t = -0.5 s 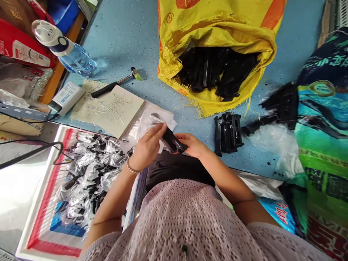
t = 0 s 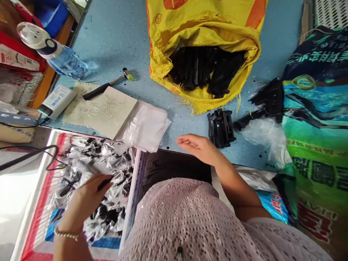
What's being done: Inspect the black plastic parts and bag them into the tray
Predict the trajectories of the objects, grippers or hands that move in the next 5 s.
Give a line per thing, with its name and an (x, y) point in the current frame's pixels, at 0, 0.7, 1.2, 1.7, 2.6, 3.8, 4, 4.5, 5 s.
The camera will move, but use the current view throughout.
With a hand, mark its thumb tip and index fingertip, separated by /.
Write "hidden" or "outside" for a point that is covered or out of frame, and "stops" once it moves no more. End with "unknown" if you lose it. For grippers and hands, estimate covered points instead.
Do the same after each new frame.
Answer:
black plastic part: (216, 129) (201, 130) (170, 115) (168, 124) (162, 136) hidden hidden hidden hidden
black plastic part: (227, 127) (227, 127) (227, 127) (227, 127) (227, 127) (232, 129) (219, 131) (200, 121) (157, 122)
left hand: (105, 182)/(107, 181) (138, 148)/(141, 146) (147, 125)/(141, 125) (137, 126)/(141, 120) (138, 132)/(145, 115) (116, 174)/(112, 178) (142, 151)/(143, 149) (146, 126)/(143, 128) (144, 128)/(138, 119)
right hand: (177, 147)/(171, 141) (203, 138)/(203, 133) (166, 130)/(164, 129) (168, 138)/(167, 137) (162, 145)/(161, 149) (223, 120)/(213, 119) (222, 126)/(217, 127) (197, 140)/(191, 130) (162, 136)/(155, 131)

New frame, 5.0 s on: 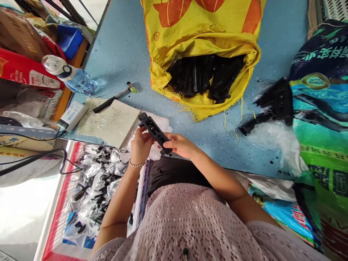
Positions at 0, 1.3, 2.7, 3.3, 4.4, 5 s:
black plastic part: (155, 133) (176, 146) hidden hidden hidden hidden
left hand: (146, 136)/(140, 128) (151, 147)/(156, 131) (95, 194)/(90, 193) (178, 91)/(177, 92) (187, 128)/(186, 134) (190, 117)/(187, 125)
right hand: (161, 146)/(156, 140) (175, 157)/(174, 140) (169, 153)/(168, 150) (179, 146)/(176, 145) (192, 118)/(188, 102) (194, 116)/(195, 112)

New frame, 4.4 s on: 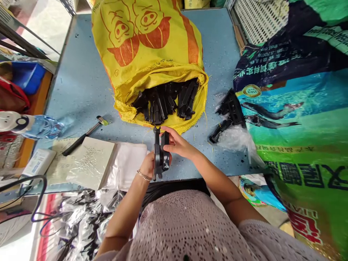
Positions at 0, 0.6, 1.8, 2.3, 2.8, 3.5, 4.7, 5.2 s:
black plastic part: (161, 153) (158, 155) (152, 153) (152, 152) (182, 165) stops
black plastic part: hidden hidden hidden hidden (188, 100) (162, 144) (173, 161) (173, 161)
black plastic part: hidden hidden hidden hidden hidden (185, 108) (193, 100) (160, 150)
left hand: (159, 154)/(161, 159) (158, 147)/(159, 151) (144, 142)/(152, 144) (147, 143)/(147, 141) (171, 150)/(168, 140) (161, 142)/(155, 128) (163, 143)/(160, 133) (159, 139)/(161, 143)
right hand: (159, 148)/(156, 129) (161, 144)/(163, 138) (153, 170)/(163, 170) (155, 168)/(162, 169) (184, 101)/(183, 98) (163, 133)/(168, 134) (183, 112)/(184, 107) (162, 131)/(166, 137)

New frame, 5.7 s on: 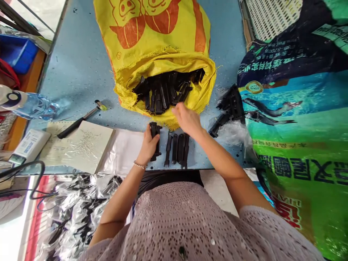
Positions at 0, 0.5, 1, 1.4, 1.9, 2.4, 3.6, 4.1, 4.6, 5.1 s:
black plastic part: (172, 149) (172, 149) (172, 149) (172, 149) (172, 149) (172, 149) (172, 149) (172, 149) (172, 149) (189, 149)
black plastic part: (155, 140) (178, 145) stops
black plastic part: hidden (170, 108) (161, 150) (151, 142) (165, 147) stops
black plastic part: hidden hidden hidden hidden (172, 85) (180, 105) (153, 141) (164, 162) (156, 150) (156, 152)
left hand: (155, 136)/(148, 124) (155, 132)/(153, 121) (159, 137)/(156, 128) (144, 130)/(141, 126) (158, 140)/(151, 134) (160, 127)/(159, 119) (153, 140)/(151, 136) (160, 147)/(163, 153) unknown
right hand: (164, 112)/(169, 112) (170, 126)/(169, 110) (155, 128)/(162, 129) (155, 150)/(160, 154) (165, 93)/(169, 88) (178, 113)/(177, 108) (160, 153)/(164, 164) (156, 186)/(164, 174) (158, 171)/(164, 172) (184, 149)/(183, 140)

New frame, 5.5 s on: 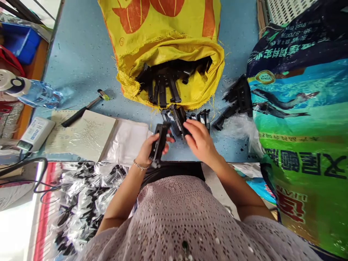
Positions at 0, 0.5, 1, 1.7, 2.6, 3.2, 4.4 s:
black plastic part: (180, 121) (164, 128) stops
black plastic part: (170, 123) (170, 123) (170, 123) (170, 123) (161, 131) (150, 130) (131, 146)
black plastic part: (159, 144) (158, 131) (134, 122) (129, 138) hidden hidden hidden
clear plastic bag: hidden (132, 138) (129, 144) (124, 142) hidden hidden hidden
clear plastic bag: hidden hidden hidden hidden (132, 139) (134, 140) (128, 146)
left hand: (155, 134)/(164, 134) (133, 143)/(133, 144) (119, 146)/(122, 145) (135, 167)/(137, 153) (85, 209)/(84, 213) (125, 141)/(118, 141) (138, 176)/(143, 163)
right hand: (181, 136)/(175, 124) (162, 141)/(159, 135) (135, 133)/(132, 138) (136, 152)/(141, 156) (164, 137)/(162, 127) (147, 144)/(149, 141) (136, 161)/(136, 156)

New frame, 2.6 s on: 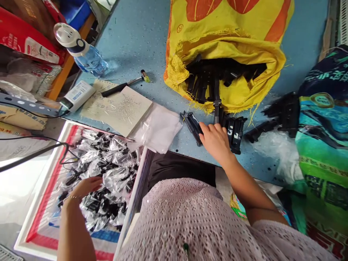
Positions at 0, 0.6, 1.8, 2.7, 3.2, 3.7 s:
black plastic part: (217, 116) (217, 116) (217, 116) (197, 132) (195, 138) (195, 129)
black plastic part: (193, 128) (191, 122) (167, 132) hidden hidden hidden
left hand: (102, 179)/(98, 183) (158, 127)/(150, 125) (168, 163)/(179, 152) (102, 178)/(95, 183) (163, 130)/(162, 132) (158, 129)/(150, 126)
right hand: (195, 134)/(195, 124) (186, 135)/(184, 133) (166, 149)/(165, 144) (203, 135)/(202, 132) (191, 150)/(190, 144) (189, 139)/(184, 135)

